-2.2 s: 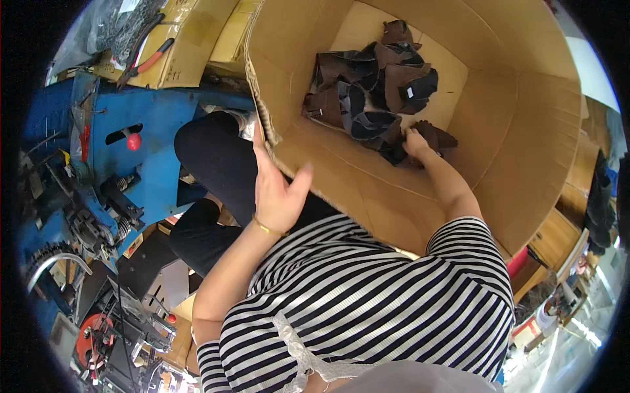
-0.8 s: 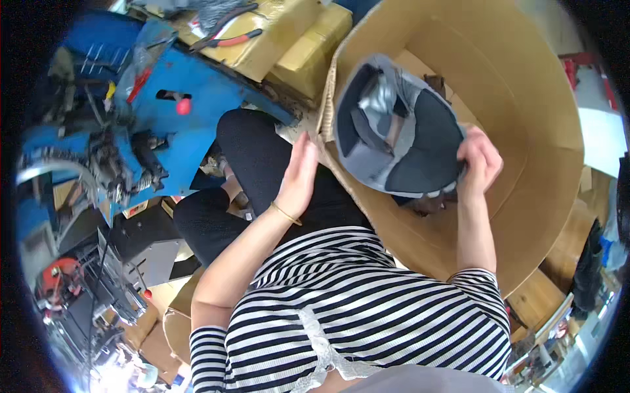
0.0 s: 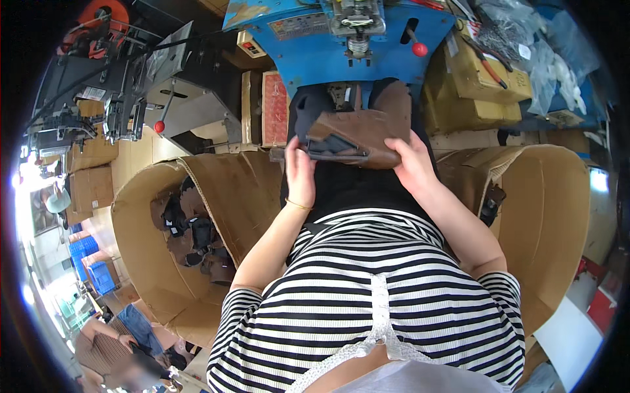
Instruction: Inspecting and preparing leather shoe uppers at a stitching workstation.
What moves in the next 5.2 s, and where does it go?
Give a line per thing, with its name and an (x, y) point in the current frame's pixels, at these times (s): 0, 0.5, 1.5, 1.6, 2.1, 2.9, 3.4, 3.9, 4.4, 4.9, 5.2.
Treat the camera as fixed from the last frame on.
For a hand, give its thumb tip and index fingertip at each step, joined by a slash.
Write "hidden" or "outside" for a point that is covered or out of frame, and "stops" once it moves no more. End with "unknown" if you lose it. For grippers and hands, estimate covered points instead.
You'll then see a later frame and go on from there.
brown leather boot upper: (359, 130) (379, 155) (389, 150) (389, 148) (398, 109) (393, 55) (382, 58) (382, 58) (381, 47) (378, 51) (378, 54)
left hand: (296, 146)/(292, 132) (335, 163)/(345, 157) (355, 164)/(355, 149) (354, 156)/(353, 141) (358, 101)/(350, 88) (346, 11)/(327, 7) (348, 12)/(331, 9) (346, 14)/(331, 12) (345, 13)/(344, 11) (348, 11)/(342, 13) (346, 28)/(347, 28)
right hand: (390, 139)/(390, 127) (400, 169)/(397, 150) (369, 150)/(385, 142) (378, 136)/(389, 126) (443, 114)/(422, 104) (450, 56)/(449, 56) (446, 52)/(436, 50) (445, 56)/(437, 53) (438, 42)/(434, 42) (437, 40)/(430, 41) (434, 49)/(425, 50)

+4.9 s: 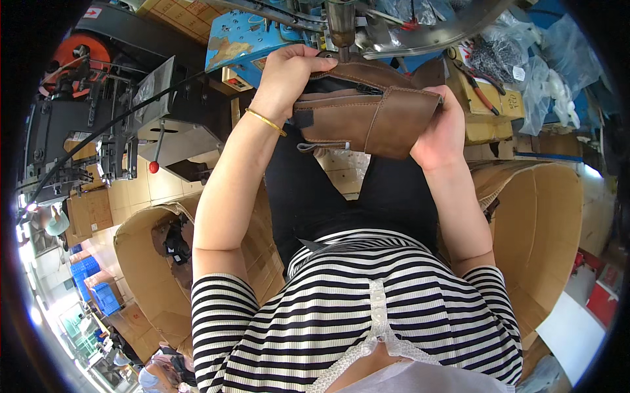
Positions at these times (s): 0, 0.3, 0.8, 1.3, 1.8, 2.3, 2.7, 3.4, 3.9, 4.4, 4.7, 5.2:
brown leather boot upper: (366, 106) (366, 115) (360, 103) (361, 109) (345, 104) (346, 106) (344, 109) (336, 111) (325, 104) (324, 110) (321, 106) (318, 103)
left hand: (333, 59)/(326, 61) (332, 84)/(332, 81) (329, 63)/(327, 61) (333, 79)/(330, 80) (326, 62)/(326, 61) (326, 71)/(321, 72) (328, 68)/(328, 67) (329, 63)/(325, 67) (325, 54)/(326, 56) unknown
right hand: (428, 89)/(421, 92) (425, 105)/(415, 107) (415, 88)/(403, 90) (410, 102)/(402, 104) (390, 87)/(380, 92) (389, 99)/(379, 100) (372, 111)/(361, 97) (367, 100)/(360, 92) (337, 86)/(330, 77) (337, 87)/(332, 79) (336, 88)/(332, 82) (339, 88)/(334, 76)

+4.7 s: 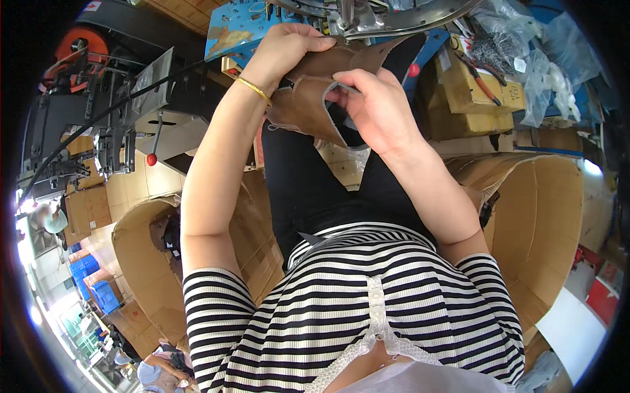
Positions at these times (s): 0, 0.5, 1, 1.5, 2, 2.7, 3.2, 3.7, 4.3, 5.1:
brown leather boot upper: (325, 90) (322, 87) (312, 149) (317, 192) (317, 183) (354, 171) (364, 98) (363, 93) (357, 94) (354, 94)
left hand: (329, 43)/(325, 46) (327, 39)/(326, 43) (327, 106)/(328, 113) (318, 216)/(310, 211) (338, 215)/(336, 206) (336, 182)/(329, 134) (313, 73)/(322, 56) (316, 55)/(327, 39) (318, 60)/(328, 45) (309, 72)/(319, 53)
right hand: (341, 70)/(337, 64) (344, 70)/(338, 59) (307, 204)/(305, 169) (326, 184)/(320, 172) (364, 203)/(348, 196) (386, 153)/(380, 140) (411, 70)/(401, 63) (410, 66)/(396, 58) (403, 75)/(389, 68) (394, 72)/(382, 67)

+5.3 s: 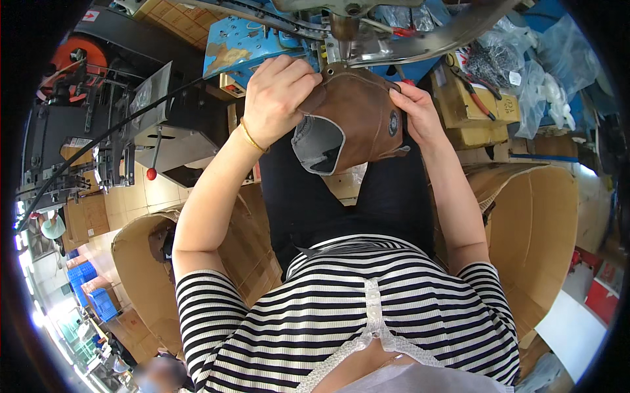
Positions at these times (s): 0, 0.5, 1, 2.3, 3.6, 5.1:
brown leather boot upper: (349, 118) (344, 147) (350, 115) (336, 116) (332, 183) (332, 127)
left hand: (305, 95)/(318, 78) (300, 134)/(316, 87) (332, 78)/(319, 72) (332, 87)/(319, 81) (342, 170)/(335, 157) (346, 71)/(330, 59)
right hand: (391, 93)/(378, 86) (386, 117)/(379, 106) (385, 78)/(381, 72) (375, 81)/(375, 79) (380, 144)/(368, 138) (378, 91)/(373, 82)

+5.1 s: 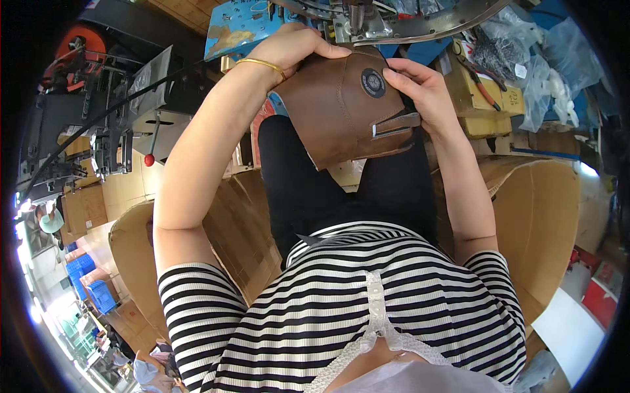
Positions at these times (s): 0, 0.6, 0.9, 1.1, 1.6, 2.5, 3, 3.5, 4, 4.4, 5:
brown leather boot upper: (340, 108) (340, 103) (330, 112) (330, 105) (335, 112) (311, 129) (314, 136) (313, 138) (303, 135) (158, 269) hidden
left hand: (357, 51)/(339, 41) (340, 55)/(322, 45) (338, 65)/(338, 64) (335, 53)/(336, 53) (335, 53)/(341, 60) (288, 156)/(276, 149) (249, 182)/(267, 179) (246, 185)/(265, 183) (249, 199)/(254, 186) (198, 254)/(187, 235) (426, 191)/(437, 176)
right hand: (387, 73)/(381, 65) (383, 76)/(381, 67) (374, 90)/(375, 71) (368, 75)/(373, 64) (366, 67)/(372, 69) (298, 171)/(298, 155) (271, 202)/(271, 180) (264, 206)/(265, 187) (268, 206)/(262, 187) (327, 162)/(322, 157) (477, 234)/(482, 232)

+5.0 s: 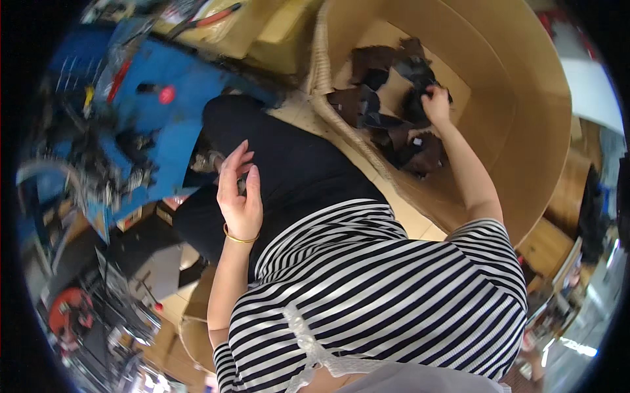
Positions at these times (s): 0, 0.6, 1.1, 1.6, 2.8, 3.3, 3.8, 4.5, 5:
brown leather boot upper: (389, 133) (385, 130) (400, 96) (273, 54) (207, 216) (206, 215) (209, 206) (183, 180) (155, 165)
left hand: (254, 166)/(246, 144) (334, 125)/(317, 76) (340, 120)/(328, 67) (330, 256)/(309, 263) (221, 229)/(222, 221) (213, 218)/(213, 212) (192, 218)/(195, 219) (143, 234)/(148, 232) (112, 214)/(117, 214)
right hand: (425, 95)/(430, 88) (377, 138)/(377, 126) (427, 90)/(431, 94) (525, 17)/outside (210, 215)/(206, 201) (187, 219)/(191, 209) (172, 193)/(178, 184) (169, 168)/(175, 172) (146, 151)/(138, 157)

